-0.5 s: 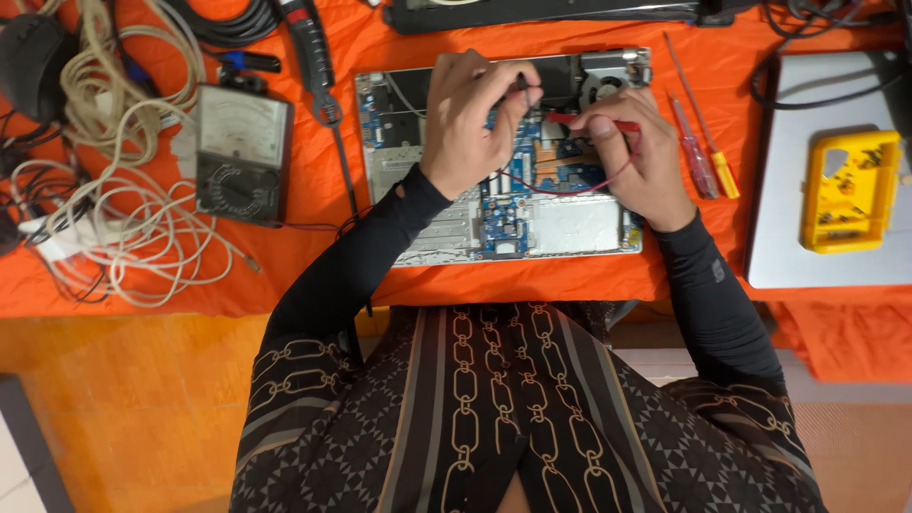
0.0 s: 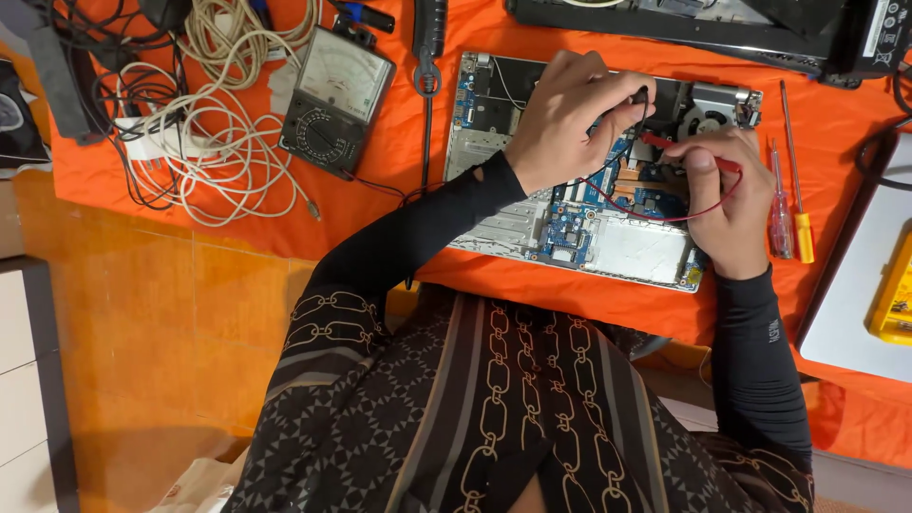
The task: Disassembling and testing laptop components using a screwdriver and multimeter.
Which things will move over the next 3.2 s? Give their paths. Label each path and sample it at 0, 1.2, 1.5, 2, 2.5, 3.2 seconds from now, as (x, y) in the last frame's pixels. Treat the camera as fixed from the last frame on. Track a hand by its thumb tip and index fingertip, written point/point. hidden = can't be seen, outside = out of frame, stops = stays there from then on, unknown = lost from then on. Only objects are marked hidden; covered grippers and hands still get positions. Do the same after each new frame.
red multimeter probe: (687, 152) (683, 156) (683, 156) (689, 158) (727, 177) (669, 195)
black multimeter probe: (641, 97) (639, 104) (639, 104) (642, 105) (638, 123) (645, 142)
left hand: (639, 105)/(646, 93) (646, 109)/(647, 107) (647, 111)/(649, 106) (651, 112)/(655, 104) (655, 132)/(659, 121) (658, 162)/(663, 144)
right hand: (694, 145)/(676, 160) (691, 155)/(675, 159) (692, 157)/(675, 161) (697, 157)/(682, 162) (730, 206)/(723, 191) (648, 234)/(650, 208)

